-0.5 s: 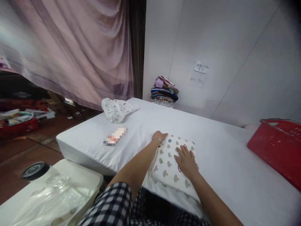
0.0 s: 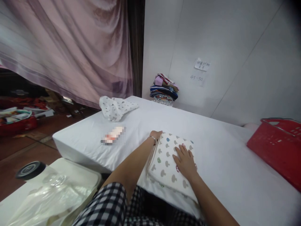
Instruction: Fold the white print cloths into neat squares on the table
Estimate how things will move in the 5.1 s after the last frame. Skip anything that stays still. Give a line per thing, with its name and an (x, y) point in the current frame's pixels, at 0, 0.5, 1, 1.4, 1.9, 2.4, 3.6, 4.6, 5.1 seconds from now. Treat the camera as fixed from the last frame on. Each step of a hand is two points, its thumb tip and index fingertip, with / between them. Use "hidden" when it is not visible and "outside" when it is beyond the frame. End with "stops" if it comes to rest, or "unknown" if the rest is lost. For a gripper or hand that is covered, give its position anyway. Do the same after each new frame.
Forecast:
left hand: (162, 132)/(160, 136) (163, 137)/(160, 140) (163, 146)/(158, 146) (159, 151)/(157, 152) (164, 141)/(161, 142) (169, 146)/(167, 137) (170, 154)/(167, 144) (146, 180)/(157, 167) (149, 181)/(158, 170)

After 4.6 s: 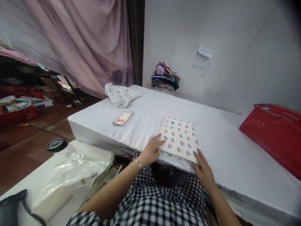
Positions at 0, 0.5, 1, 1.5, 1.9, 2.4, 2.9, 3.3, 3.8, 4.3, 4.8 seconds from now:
left hand: (156, 150)/(164, 141) (158, 152)/(165, 144) (175, 144)/(172, 135) (174, 145)/(171, 135) (174, 144)/(171, 135) (174, 144)/(171, 135) (173, 144)/(171, 135) (163, 134)/(158, 129) (167, 141)/(163, 132) (171, 154)/(174, 140) (166, 150)/(177, 142)
right hand: (195, 163)/(194, 152) (197, 165)/(195, 154) (182, 153)/(183, 144) (171, 128)/(170, 122) (167, 124)/(167, 119) (165, 124)/(165, 119) (192, 144)/(194, 139) (198, 150)/(197, 147) (195, 149)/(191, 146) stops

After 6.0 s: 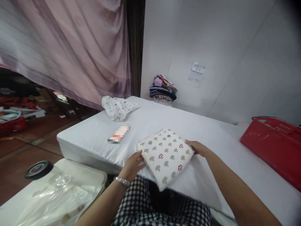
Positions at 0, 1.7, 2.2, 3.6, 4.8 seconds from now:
white mushroom-print cloth: (166, 156) (171, 151) (171, 151) (172, 152) (169, 154)
right hand: (185, 141)/(185, 146) (188, 146)/(191, 142) (177, 145)/(182, 139) (179, 151)/(180, 145) (151, 132)/(154, 137)

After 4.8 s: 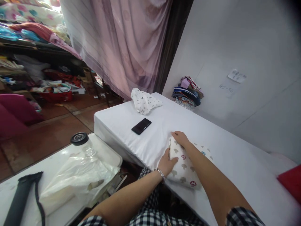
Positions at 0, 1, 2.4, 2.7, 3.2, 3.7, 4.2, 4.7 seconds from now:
white mushroom-print cloth: (187, 161) (190, 161) (192, 161) (195, 162) (211, 165) (191, 155) (191, 153) (196, 154)
left hand: (177, 158)/(171, 149) (177, 156)/(175, 154) (167, 165)/(178, 159) (168, 171)/(177, 157) (190, 123)/(187, 127) (176, 132)/(171, 134) (176, 140)/(170, 138) (183, 164)/(184, 158)
right hand: (172, 132)/(173, 138) (187, 156)/(186, 149) (218, 189)/(215, 175) (225, 185)/(222, 171) (270, 159)/(264, 150) (217, 158)/(217, 157) (211, 163)/(214, 159) (205, 177)/(201, 171)

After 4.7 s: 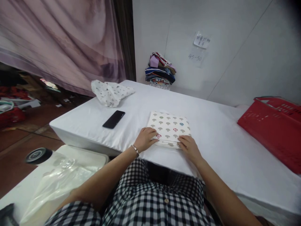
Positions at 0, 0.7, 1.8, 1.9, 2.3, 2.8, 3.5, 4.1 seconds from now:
left hand: (158, 141)/(159, 136) (155, 141)/(159, 138) (158, 139)/(160, 138) (158, 139)/(159, 139) (156, 141)/(157, 141) (154, 139)/(155, 139) (158, 142)/(160, 138) (159, 139)/(158, 139)

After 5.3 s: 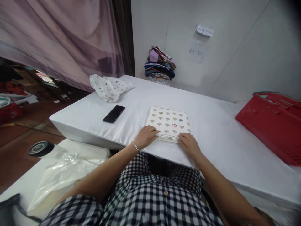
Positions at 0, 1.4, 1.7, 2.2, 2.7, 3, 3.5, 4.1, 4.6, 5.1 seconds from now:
left hand: (158, 136)/(159, 132) (157, 138)/(159, 132) (157, 130)/(159, 127) (155, 135)/(159, 131) (153, 131)/(158, 129) (152, 134)/(158, 129) (152, 135)/(157, 129) (152, 135)/(157, 129) (150, 134)/(157, 128) (149, 134)/(157, 128)
right hand: (180, 141)/(177, 136) (179, 142)/(177, 137) (181, 136)/(179, 132) (178, 142)/(176, 135) (182, 138)/(175, 134) (182, 140)/(175, 135) (164, 131)/(164, 120) (150, 123)/(150, 118) (151, 117)/(152, 111) (176, 116)/(179, 112)

